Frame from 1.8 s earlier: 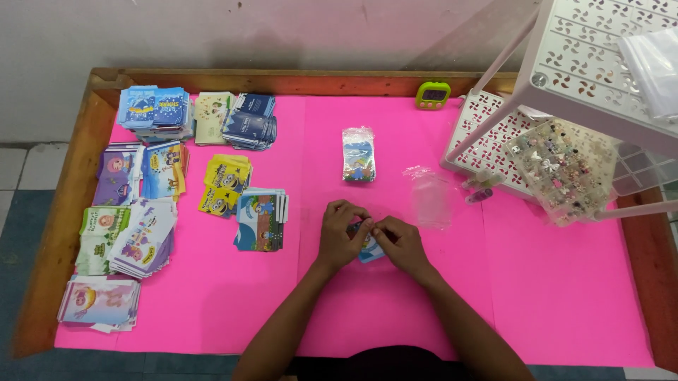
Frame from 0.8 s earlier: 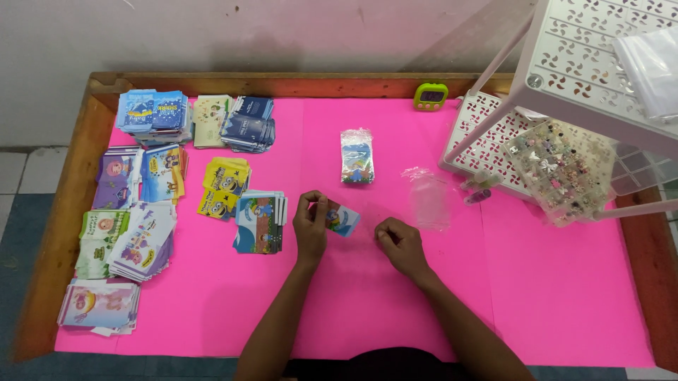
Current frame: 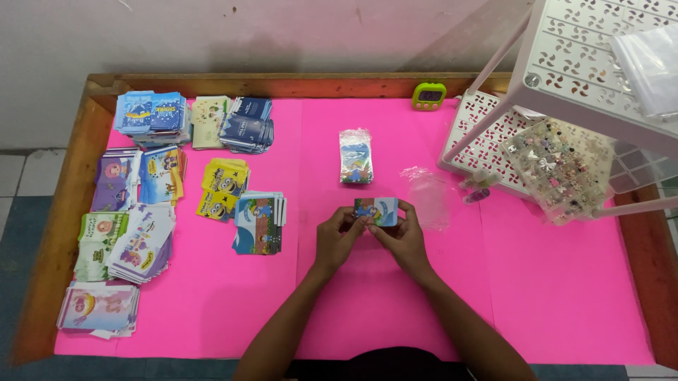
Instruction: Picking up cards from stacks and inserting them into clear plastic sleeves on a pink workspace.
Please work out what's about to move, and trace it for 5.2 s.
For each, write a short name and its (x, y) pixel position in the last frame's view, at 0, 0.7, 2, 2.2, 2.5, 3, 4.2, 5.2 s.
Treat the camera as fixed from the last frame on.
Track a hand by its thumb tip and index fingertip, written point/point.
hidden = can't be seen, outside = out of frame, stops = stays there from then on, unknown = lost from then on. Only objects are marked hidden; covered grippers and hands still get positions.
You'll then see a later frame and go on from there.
blue cartoon picture card: (376, 212) (367, 205) (360, 244) (360, 247) (355, 233) (378, 233) (365, 250) (346, 223)
left hand: (367, 217)/(362, 215) (357, 214)/(353, 212) (372, 227)/(370, 225) (367, 224)/(365, 225) (350, 212)/(350, 212) (362, 223)/(359, 220) (356, 224)/(357, 225) (331, 204)/(338, 210)
right hand: (370, 231)/(390, 203) (395, 216)/(409, 200) (376, 230)/(371, 237) (375, 233)/(375, 241) (377, 227)/(371, 231) (384, 219)/(376, 220) (375, 235)/(375, 242) (377, 236)/(375, 242)

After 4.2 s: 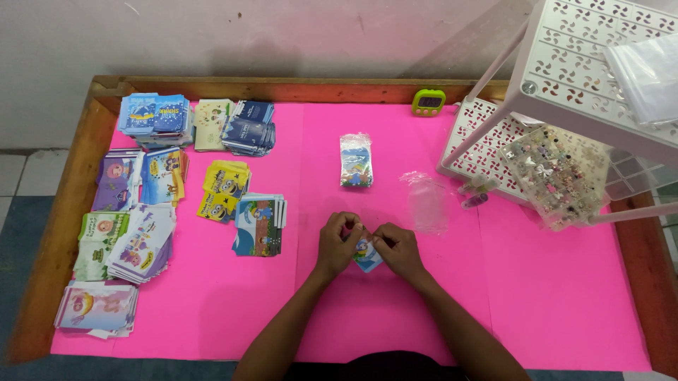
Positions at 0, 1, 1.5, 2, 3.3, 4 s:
blue cartoon picture card: (366, 252) (347, 225) (368, 217) (375, 217) (372, 234) (372, 233)
clear plastic sleeve: hidden hidden hidden hidden (414, 200) (355, 214)
left hand: (357, 226)/(358, 227) (333, 205)/(339, 212) (351, 213)/(355, 209) (371, 223)/(367, 226) (364, 226)/(365, 221) (354, 224)/(354, 211)
right hand: (375, 237)/(376, 244) (378, 238)/(376, 244) (378, 225)/(380, 220) (375, 230)/(387, 210) (409, 206)/(414, 203) (389, 218)/(390, 203)

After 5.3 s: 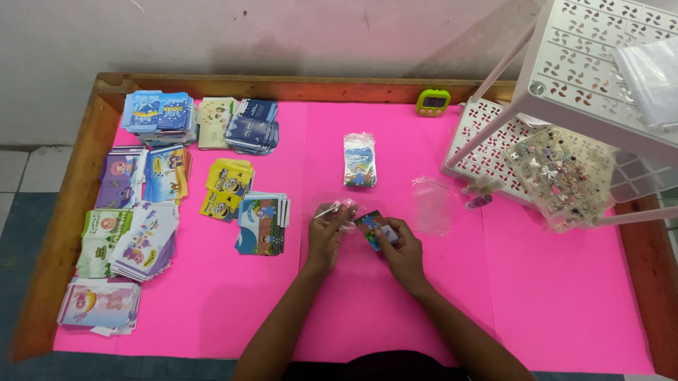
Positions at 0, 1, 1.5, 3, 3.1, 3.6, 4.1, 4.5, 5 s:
blue cartoon picture card: (376, 231) (369, 233) (368, 229) (372, 216) stops
clear plastic sleeve: (338, 217) (335, 210) (342, 216) (356, 210) (356, 209) (359, 212) stops
left hand: (346, 208)/(339, 209) (353, 209)/(347, 212) (357, 212)/(352, 205) (363, 217)/(356, 210) (363, 218)/(356, 209) (372, 224)/(366, 217) (355, 215)/(350, 208) (352, 213)/(345, 203) (360, 218)/(349, 208)
right hand: (376, 231)/(380, 223) (369, 236)/(373, 229) (371, 236)/(375, 226) (380, 227)/(383, 222) (380, 228)/(383, 223) (383, 226)/(385, 216) (382, 222)/(386, 214) (392, 218)/(389, 215) (383, 223)/(387, 217)

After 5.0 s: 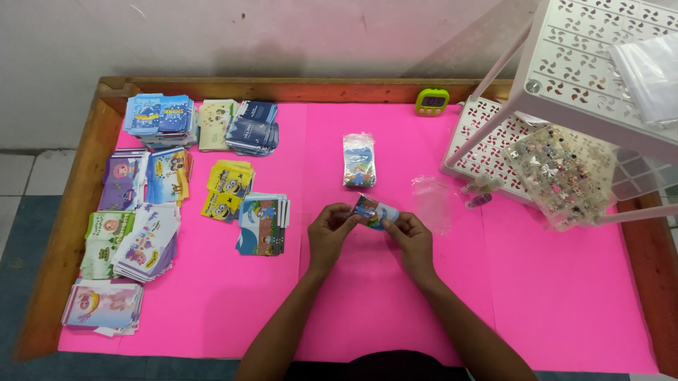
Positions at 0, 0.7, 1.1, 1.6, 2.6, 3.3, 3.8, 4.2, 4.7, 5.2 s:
clear plastic sleeve: (362, 208) (365, 205) (366, 205) (368, 208) (370, 207) (373, 208) (377, 209) (380, 211) (376, 216) (376, 224)

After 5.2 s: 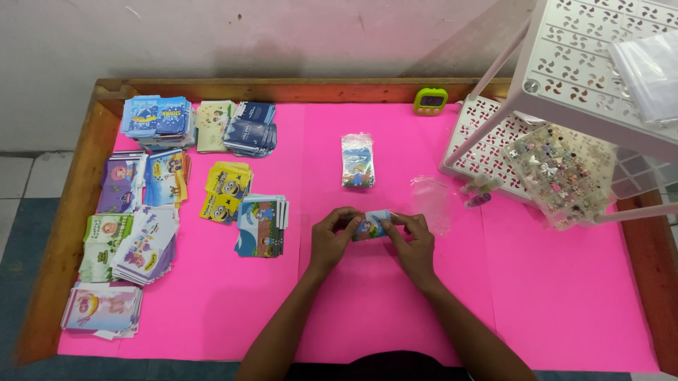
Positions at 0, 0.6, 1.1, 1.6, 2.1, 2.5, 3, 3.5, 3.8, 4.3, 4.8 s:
blue cartoon picture card: (370, 225) (366, 209) (375, 219) (371, 221) (373, 230) (371, 237) (372, 237) (375, 237) (380, 229) (376, 223) (366, 202)
clear plastic sleeve: (375, 224) (366, 203) (375, 213) (371, 215) (375, 225) (374, 233) (375, 233) (378, 233) (385, 226) (380, 218) (365, 197)
right hand: (385, 225)/(390, 216) (394, 218)/(411, 204) (381, 223)/(383, 230) (379, 224)/(381, 223) (386, 223)/(402, 202) (382, 226)/(388, 220) (377, 229)/(380, 224) (381, 225)/(381, 223) (388, 219)/(390, 216) (391, 222)/(410, 197) (382, 217)/(387, 212)

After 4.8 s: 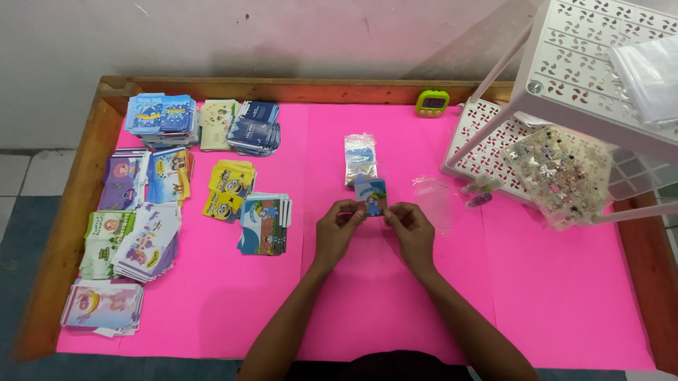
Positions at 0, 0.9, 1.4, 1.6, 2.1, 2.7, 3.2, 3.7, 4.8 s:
blue cartoon picture card: (371, 198) (358, 166) stops
clear plastic sleeve: (370, 193) (358, 159) stops
left hand: (362, 213)/(357, 204) (357, 188)/(340, 168) (358, 185)/(347, 174) (358, 185)/(348, 178) (356, 184)/(347, 173) (353, 185)/(344, 169) (351, 180)/(339, 168) (292, 215)/(277, 213) (294, 216)/(286, 222)
right hand: (387, 213)/(392, 208) (373, 184)/(377, 174) (379, 187)/(379, 170) (376, 188)/(379, 170) (374, 183)/(375, 174) (372, 186)/(377, 171) (398, 182)/(399, 167) (375, 254)/(364, 251) (377, 251)/(367, 250)

